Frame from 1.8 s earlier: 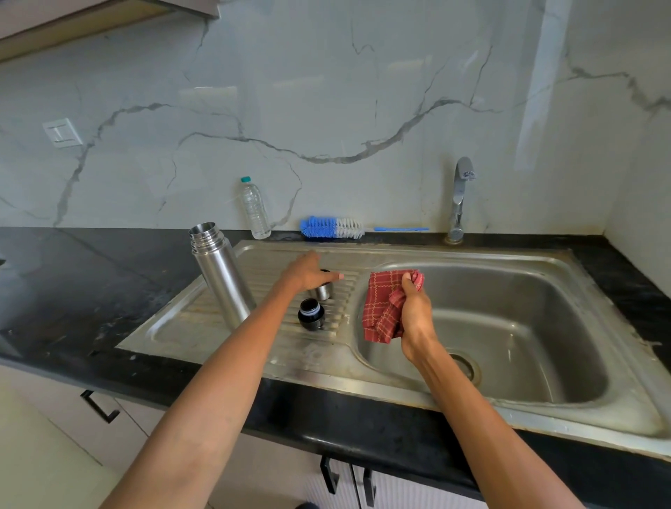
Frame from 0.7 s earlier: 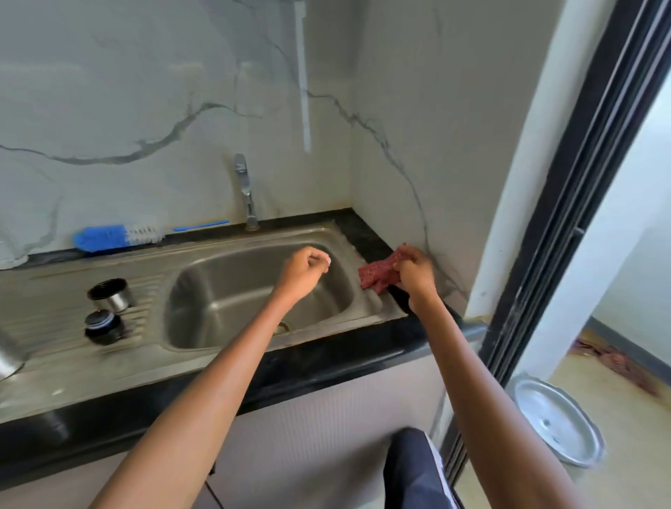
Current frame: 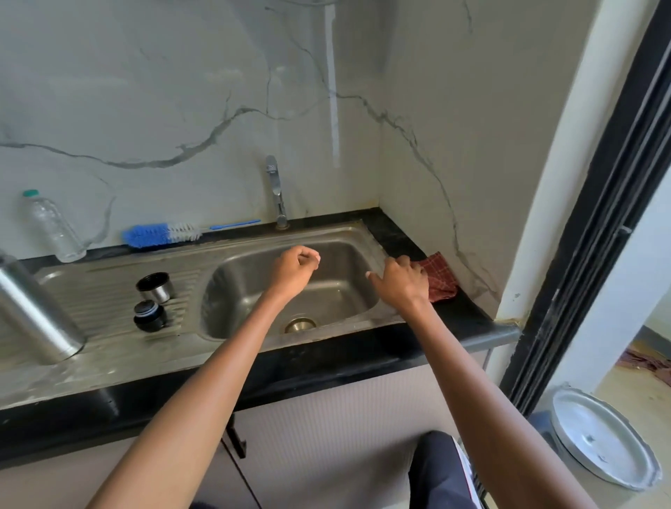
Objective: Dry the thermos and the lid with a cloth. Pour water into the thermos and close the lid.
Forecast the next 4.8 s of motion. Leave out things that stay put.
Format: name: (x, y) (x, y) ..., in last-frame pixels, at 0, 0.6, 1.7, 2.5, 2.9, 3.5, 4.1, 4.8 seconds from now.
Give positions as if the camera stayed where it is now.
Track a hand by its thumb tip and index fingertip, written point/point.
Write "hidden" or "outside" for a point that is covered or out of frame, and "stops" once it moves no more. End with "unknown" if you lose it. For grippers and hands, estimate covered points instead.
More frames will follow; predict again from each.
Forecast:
clear plastic water bottle: (56, 229) (56, 229) (56, 229) (61, 216) (89, 209) (155, 285) (226, 279) (242, 276)
teal bottle cap: (30, 193) (30, 193) (30, 193) (47, 173) (61, 150) (101, 226) (199, 223) (218, 225)
left hand: (314, 258)/(320, 258) (15, 253)/(50, 263) outside outside outside (78, 238)/(97, 229) (197, 223)/(207, 224) (214, 230)/(224, 218)
right hand: (370, 274)/(389, 268) (153, 258)/(157, 263) (53, 242)/(83, 224) (33, 209)/(60, 208) (57, 193)/(81, 195) (124, 285)/(125, 270) (199, 274)/(208, 258) (217, 266)/(243, 250)

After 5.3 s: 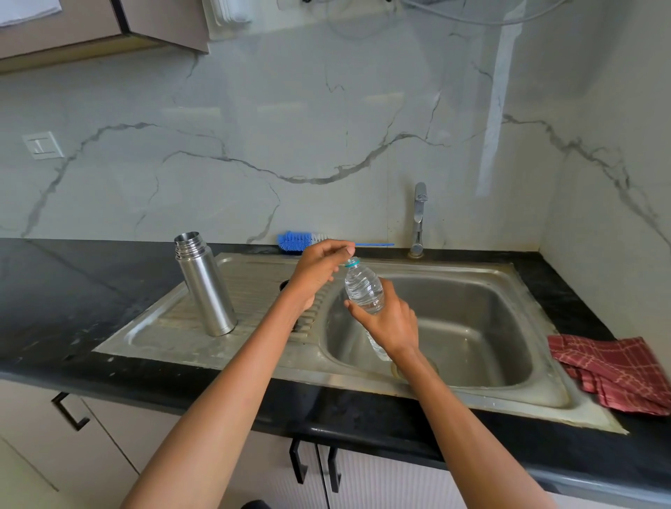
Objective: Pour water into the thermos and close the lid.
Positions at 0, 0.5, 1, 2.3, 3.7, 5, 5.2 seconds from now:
clear plastic water bottle: (370, 311) (347, 305) (327, 314) (337, 304) (458, 247) (462, 257) (461, 255)
teal bottle cap: (347, 259) (274, 313) (278, 351) (281, 358) stops
steel thermos: (206, 285) (206, 285) (206, 285) (232, 262) (371, 274) (377, 287) (377, 285)
left hand: (350, 251)/(351, 247) (285, 313)/(275, 306) (284, 350)/(279, 325) (253, 254)/(226, 241) (395, 288)/(368, 252) (398, 301)/(375, 265) (397, 299)/(374, 263)
right hand: (349, 299)/(374, 283) (323, 295)/(342, 281) (301, 305)/(321, 288) (313, 293)/(336, 280) (435, 266)/(446, 225) (442, 272)/(439, 230) (444, 270)/(440, 228)

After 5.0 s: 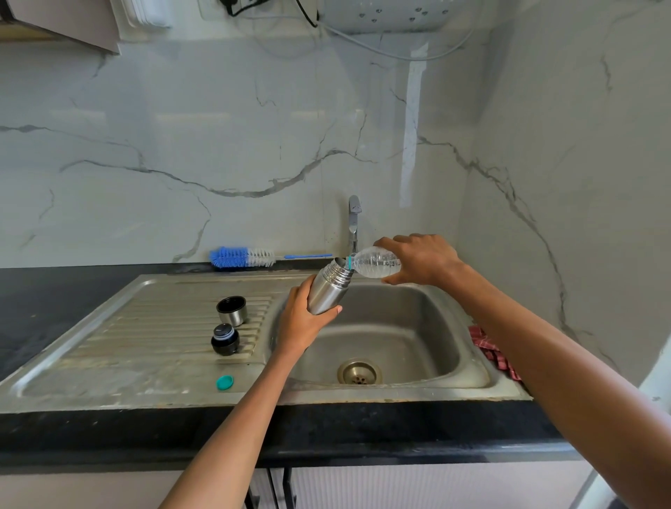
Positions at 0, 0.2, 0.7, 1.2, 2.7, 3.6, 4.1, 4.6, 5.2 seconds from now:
clear plastic water bottle: (396, 262) (396, 261) (397, 257) (399, 255) (396, 261) (391, 260) (388, 256) (387, 248) (381, 245)
steel thermos: (321, 297) (321, 295) (323, 295) (324, 295) (323, 308) (321, 310) stops
left hand: (342, 309)/(317, 276) (341, 307)/(316, 274) (344, 306)/(319, 272) (346, 305)/(324, 272) (344, 318)/(325, 285) stops
right hand: (381, 278)/(374, 239) (382, 276)/(375, 237) (383, 273)/(375, 235) (385, 271)/(377, 233) (381, 280)/(370, 241) (376, 278)/(363, 241) (374, 274)/(360, 238) (380, 268)/(360, 234) (379, 264)/(356, 239)

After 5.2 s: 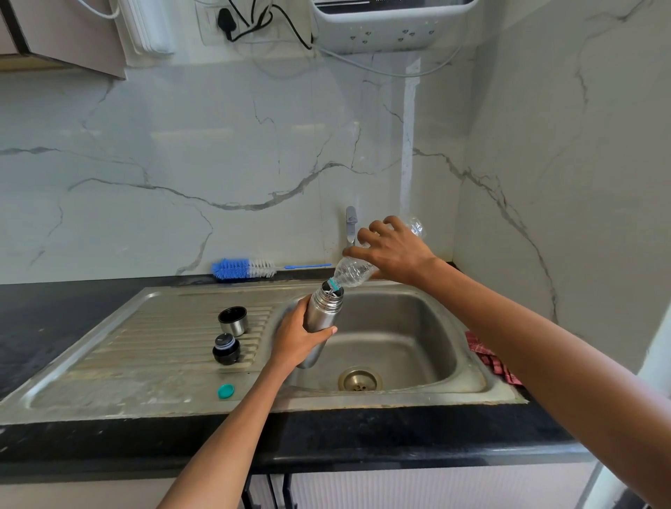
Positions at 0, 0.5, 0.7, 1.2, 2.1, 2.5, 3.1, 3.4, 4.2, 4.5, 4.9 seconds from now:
clear plastic water bottle: (375, 254) (367, 246) (366, 244) (367, 243) (360, 261) (291, 266) (204, 325) (199, 333) (215, 326) (260, 325) (285, 340)
steel thermos: (319, 322) (319, 321) (318, 320) (317, 320) (304, 293) (233, 258) (144, 322) (141, 330) stops
left hand: (339, 330)/(317, 298) (339, 328)/(317, 296) (338, 326)/(315, 294) (338, 325)/(315, 295) (324, 289)/(300, 269) (251, 240)/(226, 227) (166, 305)/(132, 300) (162, 313)/(130, 309) (152, 317)/(96, 308) (217, 356)/(216, 356) (239, 394)/(235, 384)
right hand: (375, 272)/(351, 248) (378, 255)/(345, 241) (379, 256)/(342, 239) (381, 263)/(342, 241) (337, 255)/(356, 240) (281, 248)/(293, 241) (187, 314)/(197, 300) (179, 324)/(193, 308) (203, 317)/(211, 299) (243, 320)/(252, 295) (265, 337)/(276, 312)

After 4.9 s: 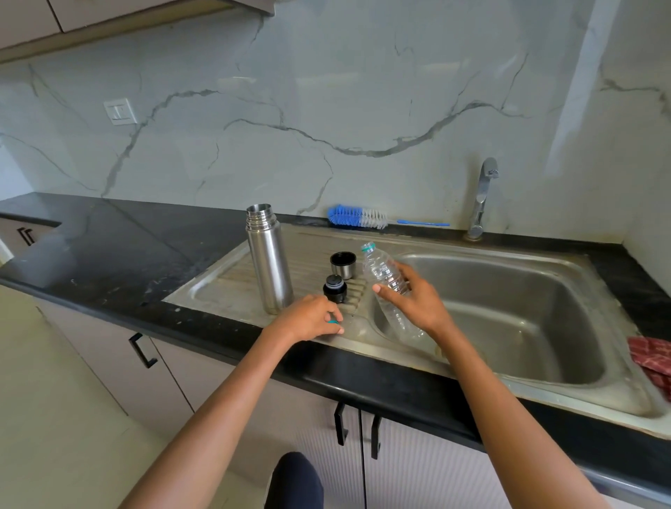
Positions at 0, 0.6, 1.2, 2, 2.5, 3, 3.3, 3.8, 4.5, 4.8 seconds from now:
clear plastic water bottle: (393, 294) (406, 268) (419, 264) (424, 282) (414, 264) (406, 267) (386, 205) (327, 188) (313, 194) (312, 193)
teal bottle cap: (333, 322) (379, 227) (393, 231) (396, 227) (394, 225) (414, 218) (396, 164) (331, 157) (309, 165) (310, 166)
left hand: (342, 332)/(339, 322) (375, 221)/(374, 219) (388, 234)/(388, 231) (395, 225)/(398, 231) (394, 224)/(396, 227) (340, 242)/(349, 241) (333, 226)/(336, 225) (319, 232)/(315, 233) (318, 233)/(304, 230) (319, 233)/(304, 229)
right hand: (374, 286)/(387, 264) (386, 279)/(405, 251) (401, 273)/(423, 242) (398, 269)/(403, 254) (399, 265)/(409, 249) (403, 257)/(403, 254) (377, 205)/(396, 194) (322, 184)/(338, 178) (305, 192)/(320, 187) (305, 193)/(320, 189)

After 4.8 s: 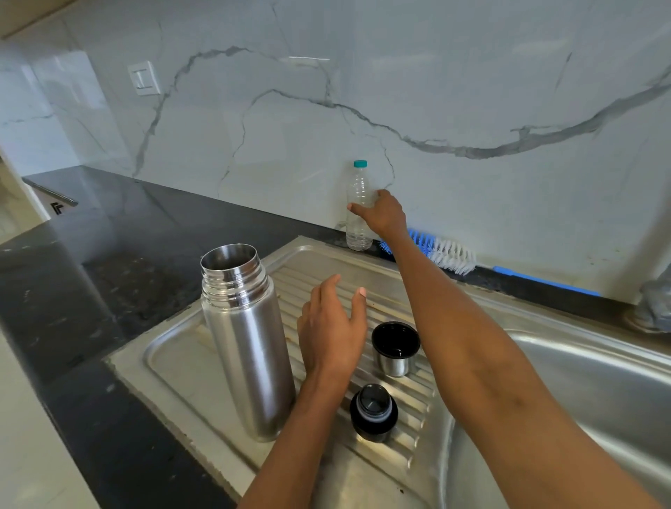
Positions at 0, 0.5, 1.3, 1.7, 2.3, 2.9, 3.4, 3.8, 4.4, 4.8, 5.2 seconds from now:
clear plastic water bottle: (359, 208) (352, 220) stops
steel thermos: (248, 344) (248, 344) (248, 344) (251, 350) (341, 350) (636, 497) outside outside outside outside outside
black thermos stopper lid: (373, 411) (373, 411) (373, 411) (379, 401) (657, 409) outside outside outside outside outside outside
left hand: (359, 286)/(335, 271) (372, 290)/(355, 275) (249, 407)/(225, 390) (291, 384)/(223, 324) (396, 398)/(346, 321) outside/(638, 417) outside/(664, 454) outside outside outside outside
right hand: (348, 205)/(372, 198) (410, 243)/(410, 253) (354, 458)/(392, 386) (365, 436)/(398, 393) outside/(653, 402) outside unknown

